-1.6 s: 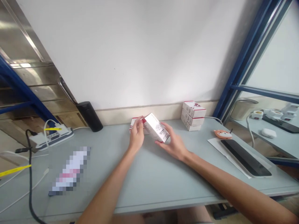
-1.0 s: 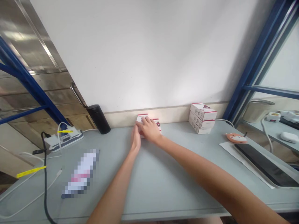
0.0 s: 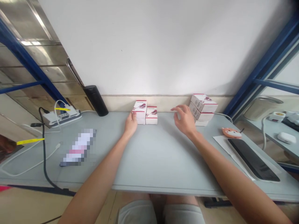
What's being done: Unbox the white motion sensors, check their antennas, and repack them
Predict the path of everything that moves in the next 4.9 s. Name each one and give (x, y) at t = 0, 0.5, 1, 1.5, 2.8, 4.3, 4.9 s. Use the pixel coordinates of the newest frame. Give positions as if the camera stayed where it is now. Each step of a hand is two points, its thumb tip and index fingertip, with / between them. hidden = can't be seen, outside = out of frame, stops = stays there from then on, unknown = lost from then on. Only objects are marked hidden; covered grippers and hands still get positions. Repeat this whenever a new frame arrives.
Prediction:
white and red sensor box: (208, 104) (206, 103) (210, 103) (160, 115) (162, 118) (159, 119) (159, 124)
left hand: (135, 111)/(137, 111) (135, 111)/(137, 112) (136, 114)/(134, 108) (163, 121)/(165, 116) (162, 126)/(161, 115) (156, 125)/(159, 108) (159, 128)/(164, 116)
right hand: (176, 114)/(171, 111) (195, 107)/(190, 100) (196, 105)/(201, 100) (163, 121)/(165, 112) (176, 117)/(167, 112) (176, 119)/(175, 117) (169, 124)/(166, 125)

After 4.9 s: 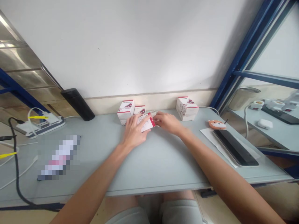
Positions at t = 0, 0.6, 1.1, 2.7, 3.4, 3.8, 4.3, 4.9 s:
white and red sensor box: (146, 123) (149, 120) (147, 126) (136, 125) stops
white motion sensor with antenna: hidden (157, 117) (165, 108) (159, 107) (155, 128) (152, 131) stops
clear plastic bag: hidden (158, 116) (167, 108) (163, 105) (163, 95) (161, 113) stops
left hand: (147, 127)/(150, 115) (149, 124)/(149, 111) (145, 129)/(148, 117) (147, 109)/(154, 112) (150, 126)/(157, 126) (147, 122)/(159, 124) (145, 126)/(156, 126) (146, 127)/(155, 125)
right hand: (157, 122)/(153, 124) (163, 111)/(160, 112) (181, 98)/(176, 102) (181, 96)/(176, 101) (175, 96)/(172, 96) (162, 114)/(155, 104) (161, 109)/(155, 112) (162, 108)/(163, 115)

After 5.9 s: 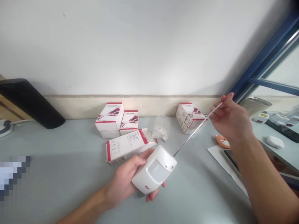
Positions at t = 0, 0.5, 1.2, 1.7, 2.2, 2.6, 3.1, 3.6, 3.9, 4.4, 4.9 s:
white motion sensor with antenna: (155, 170) (156, 172) (151, 165) (139, 149) (137, 147) (139, 152) (145, 158) (145, 153) (155, 149) (158, 146) (166, 155)
clear plastic bag: (161, 127) (161, 127) (161, 127) (161, 127) (183, 113) (176, 126) (171, 132) (158, 129) (164, 131) (164, 137) (167, 153)
left hand: (147, 159)/(164, 161) (149, 167)/(163, 161) (142, 153)/(160, 150) (131, 140)/(150, 145) (130, 139)/(146, 142) (132, 143)/(148, 149) (137, 149)/(155, 149) (137, 147)/(152, 148) (150, 151)/(155, 140) (151, 157)/(149, 145) (155, 168)/(154, 150)
right hand: (226, 92)/(225, 99) (227, 93)/(232, 106) (177, 120)/(183, 132) (162, 135)/(160, 126) (198, 106)/(191, 108) (189, 112)/(182, 117) (190, 106)/(173, 116) (195, 141)/(149, 125) (156, 153)/(152, 132) (166, 170)/(152, 138) (169, 176)/(154, 153)

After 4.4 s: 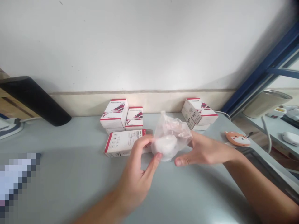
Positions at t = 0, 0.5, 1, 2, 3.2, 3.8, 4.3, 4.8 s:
white motion sensor with antenna: (165, 144) (173, 152) (169, 151) (169, 155) (171, 154) (148, 140) (151, 128) (154, 133)
clear plastic bag: (171, 135) (174, 151) (172, 146) (175, 154) (174, 153) (152, 139) (154, 128) (157, 132)
left hand: (158, 155)/(156, 143) (162, 166)/(161, 148) (168, 169)/(160, 145) (171, 172)/(161, 156) (169, 171)/(155, 145) (143, 133)/(148, 122) (147, 136)/(140, 118) (150, 147)/(151, 128)
right hand: (175, 170)/(158, 135) (178, 175)/(160, 150) (180, 167)/(164, 144) (182, 184)/(162, 162) (184, 181)/(163, 155) (174, 145)/(163, 127) (177, 119)/(170, 115) (171, 128)/(169, 124)

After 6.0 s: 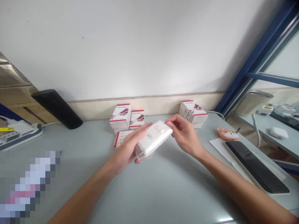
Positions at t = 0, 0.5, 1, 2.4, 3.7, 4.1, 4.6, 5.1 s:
white and red sensor box: (127, 139) (127, 139) (127, 139) (141, 135) stops
white motion sensor with antenna: (154, 138) (152, 122) (149, 137) (173, 115) (157, 121) (156, 122) (156, 124) (150, 126)
clear plastic bag: (154, 138) (151, 122) (149, 135) (171, 115) (158, 119) (158, 120) (157, 121) (150, 124)
left hand: (148, 128)/(151, 125) (140, 123)/(145, 140) (140, 124)/(133, 146) (148, 139)/(146, 125) (150, 142)/(156, 134) (149, 141)/(153, 129) (148, 140)/(153, 134) (147, 138)/(145, 123)
right hand: (167, 121)/(168, 127) (167, 121)/(168, 127) (152, 160)/(148, 127) (185, 112)/(171, 107) (163, 133)/(161, 123) (157, 137)/(167, 115) (157, 135)/(167, 110) (162, 140)/(152, 131)

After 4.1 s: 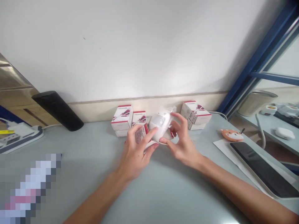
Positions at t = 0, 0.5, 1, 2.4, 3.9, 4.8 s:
white and red sensor box: (143, 136) (143, 136) (144, 135) (151, 146) (149, 145) (156, 149)
white motion sensor with antenna: (159, 124) (159, 126) (153, 129) hidden hidden hidden
clear plastic bag: (161, 122) (160, 123) (153, 127) hidden hidden hidden
white mounting bracket plate: hidden hidden hidden (169, 116) (150, 134) (159, 141)
small white bracket joint: (173, 137) (173, 137) (173, 137) (173, 137) (176, 123) hidden
left hand: (151, 144)/(156, 132) (151, 143)/(156, 137) (150, 140)/(148, 126) (146, 141)/(151, 134) (148, 144)/(150, 134) (156, 149)/(156, 138)
right hand: (161, 140)/(170, 117) (160, 138)/(170, 112) (165, 142)/(156, 133) (175, 120)/(174, 118) (179, 127)/(176, 128) (166, 136)/(167, 125)

